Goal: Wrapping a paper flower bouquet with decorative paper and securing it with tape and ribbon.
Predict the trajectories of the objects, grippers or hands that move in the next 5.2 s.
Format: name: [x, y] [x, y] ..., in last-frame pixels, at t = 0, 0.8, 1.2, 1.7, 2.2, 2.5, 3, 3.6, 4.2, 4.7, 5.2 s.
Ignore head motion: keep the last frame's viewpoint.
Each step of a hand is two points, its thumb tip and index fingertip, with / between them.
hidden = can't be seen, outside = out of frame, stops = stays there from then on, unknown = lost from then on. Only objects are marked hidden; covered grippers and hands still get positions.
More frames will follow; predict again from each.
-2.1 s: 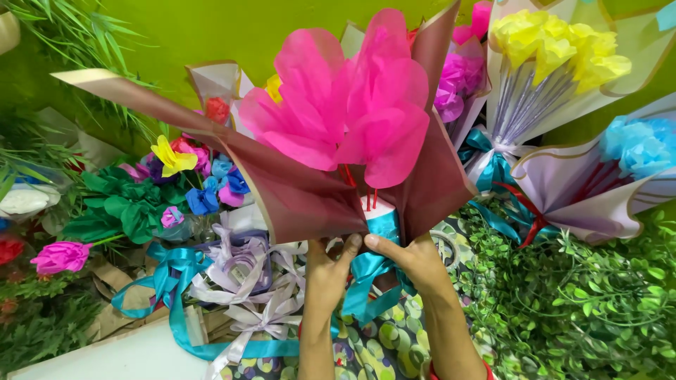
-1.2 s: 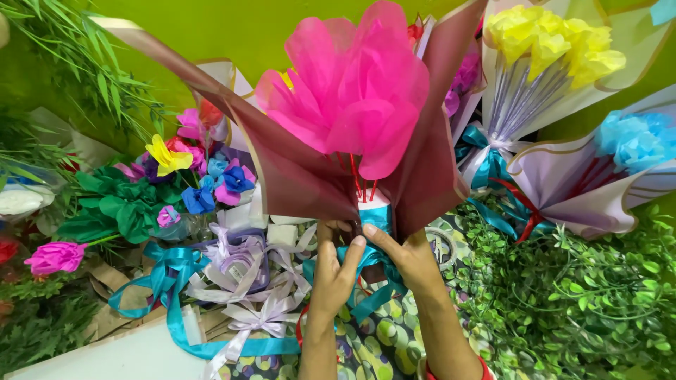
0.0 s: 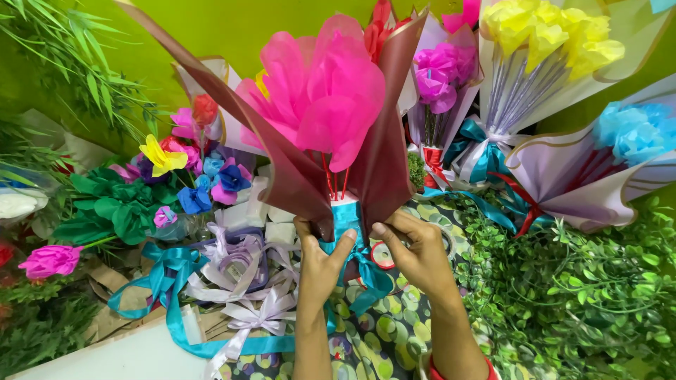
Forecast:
pink paper flower bouquet in maroon wrap: [332, 167] [346, 173] [340, 181] [343, 220] stops
roll of clear tape: [436, 243] [436, 243] [436, 243] [436, 243] [436, 243] [436, 243] [425, 246] [429, 234] [448, 275] [427, 296] [424, 294]
small black thread snips: hidden hidden hidden hidden [435, 248] [436, 251] [439, 245] [470, 214] [502, 244] [454, 300] [520, 263]
left hand: [358, 228]/[328, 214] [372, 236]/[325, 194] [366, 252]/[334, 266] [348, 259]/[324, 245] [314, 266]/[263, 228] [316, 267]/[252, 225] [289, 262]/[253, 235] [386, 277]/[389, 251] [408, 298]/[420, 290] [404, 302]/[404, 295] [394, 290]/[400, 282]
right hand: [374, 226]/[367, 226] [381, 221]/[379, 212] [375, 222]/[370, 207] [381, 251]/[374, 246] [422, 262]/[433, 240] [429, 278]/[447, 274] [420, 241]/[434, 240] [449, 217]/[448, 224] [465, 248]/[450, 248] [407, 320]/[424, 316] [464, 250]/[463, 247]

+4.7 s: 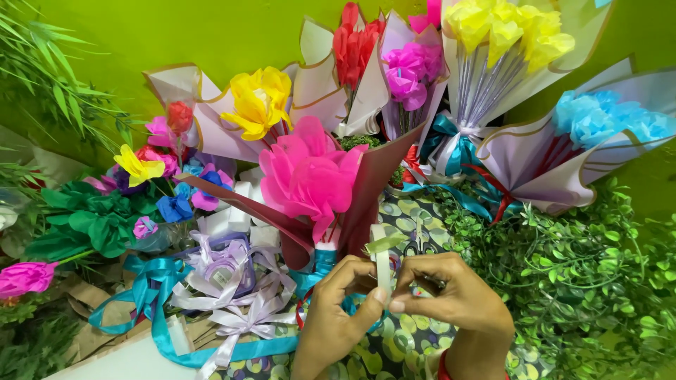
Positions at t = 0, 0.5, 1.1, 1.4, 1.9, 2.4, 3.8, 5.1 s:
roll of clear tape: [381, 264] [376, 263] [395, 239] [405, 220] [394, 234] [384, 279] [369, 289] [383, 312]
small black thread snips: [431, 283] [490, 243] [462, 232] [476, 230] [466, 237] [454, 277] [414, 260] [432, 260]
left hand: [384, 289]/[384, 282] [374, 278]/[380, 271] [345, 253]/[375, 245] [368, 258]/[354, 231] [344, 247]/[345, 244] [339, 246]/[343, 246] [361, 274]/[369, 264] [385, 290]/[387, 263]
right hand: [389, 307]/[404, 301] [438, 235]/[437, 232] [427, 221]/[416, 209] [446, 219]/[440, 207] [430, 230]/[417, 224] [432, 319]/[398, 273] [374, 273]/[382, 273] [389, 257]/[390, 255]

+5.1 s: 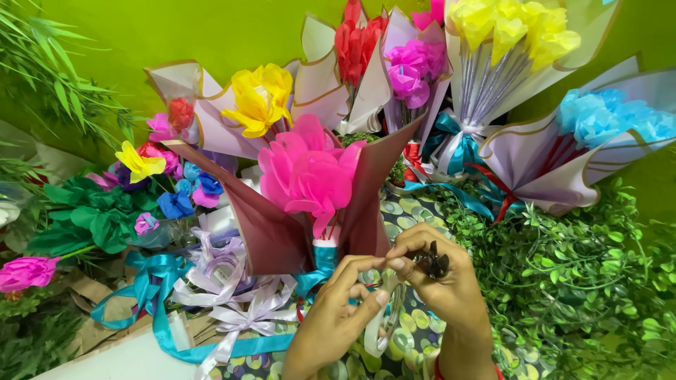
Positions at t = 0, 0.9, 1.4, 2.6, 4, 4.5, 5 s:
roll of clear tape: [382, 317] [364, 312] [365, 316] [353, 318] [374, 304] [374, 312] [380, 310]
small black thread snips: [433, 263] [413, 267] [408, 268] [442, 205] [419, 267] [423, 271] [418, 257]
left hand: [386, 292]/[388, 265] [371, 278]/[378, 250] [377, 282]/[386, 254] [365, 279]/[360, 239] [383, 292]/[371, 241] [383, 289]/[384, 250] [380, 283]/[384, 246]
right hand: [390, 259]/[390, 257] [391, 263]/[400, 280] [386, 266]/[401, 286] [419, 199]/[420, 202] [381, 260]/[381, 257] [385, 260]/[385, 259] [381, 246]/[377, 239]

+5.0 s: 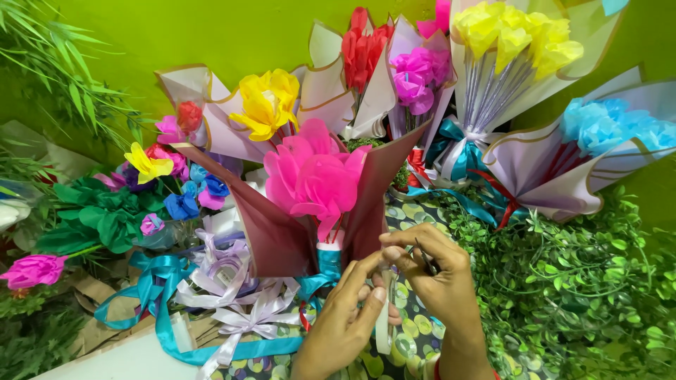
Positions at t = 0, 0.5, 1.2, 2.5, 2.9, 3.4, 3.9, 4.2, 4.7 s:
pink paper flower bouquet in maroon wrap: [324, 220] [324, 220] [324, 220] [324, 220] [324, 220] [324, 220] [325, 224] [319, 224] [333, 143]
roll of clear tape: [384, 315] [371, 304] [369, 300] [425, 268] [424, 279] stops
small black thread snips: [427, 261] [403, 274] [415, 266] [424, 239] [424, 255] stops
left hand: [384, 287]/[389, 251] [369, 280]/[375, 245] [369, 285]/[363, 241] [332, 271]/[336, 248] [345, 280]/[368, 263] [281, 259]/[244, 229] [289, 278]/[272, 267] [316, 258]/[288, 227] [358, 254]/[317, 211]
right hand: [386, 250]/[382, 243] [384, 282]/[383, 283] [390, 269]/[372, 245] [419, 243]/[422, 239] [420, 229]/[407, 216] [437, 240]/[429, 218] [377, 232]/[394, 189] [356, 255]/[370, 198] [382, 194]/[419, 159]

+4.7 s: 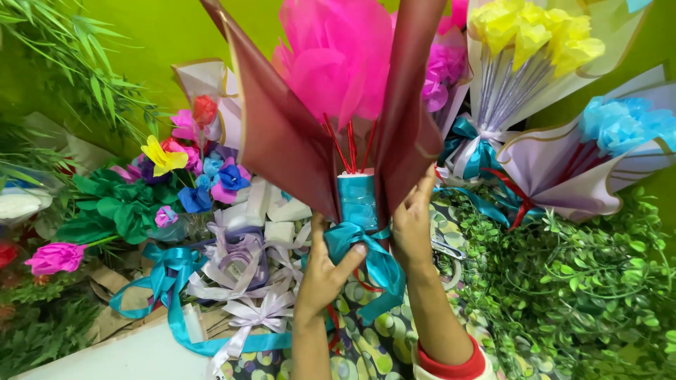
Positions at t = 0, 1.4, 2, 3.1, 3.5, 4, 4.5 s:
pink paper flower bouquet in maroon wrap: [343, 137] [314, 160] [322, 156] [294, 177] [295, 176] [301, 168] [307, 162]
left hand: [366, 248]/[326, 205] [324, 231]/[327, 224] [326, 229]/[328, 229] [301, 225]/[306, 214] [293, 226]/[309, 224] [306, 226]/[300, 215] [328, 221]/[316, 208]
right hand: [391, 188]/[429, 154] [353, 230]/[410, 166] [356, 225]/[410, 168] [339, 236]/[391, 168] [337, 236]/[388, 167] [342, 233]/[389, 169] [365, 222]/[403, 171]

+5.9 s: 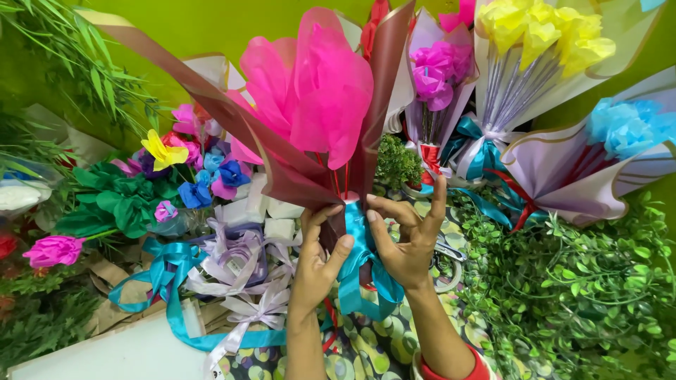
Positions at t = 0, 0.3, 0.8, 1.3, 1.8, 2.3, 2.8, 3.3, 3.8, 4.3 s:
pink paper flower bouquet in maroon wrap: [327, 164] [349, 166] [331, 163] [342, 166] [335, 165] [343, 167] [331, 163] [321, 164] stops
left hand: [351, 238]/[340, 210] [360, 234]/[350, 204] [350, 235]/[335, 209] [359, 236]/[348, 210] [353, 236]/[343, 212] [358, 237]/[348, 214] [351, 234]/[343, 208] [346, 233]/[337, 208] [352, 232]/[343, 209] [344, 225]/[342, 208]
right hand: [370, 214]/[447, 178] [386, 213]/[430, 172] [384, 215]/[448, 186] [381, 215]/[461, 188] [392, 214]/[451, 177] [386, 206]/[447, 173] [382, 218]/[402, 182] [375, 237]/[367, 231] [367, 223]/[367, 215] [365, 221]/[365, 213]

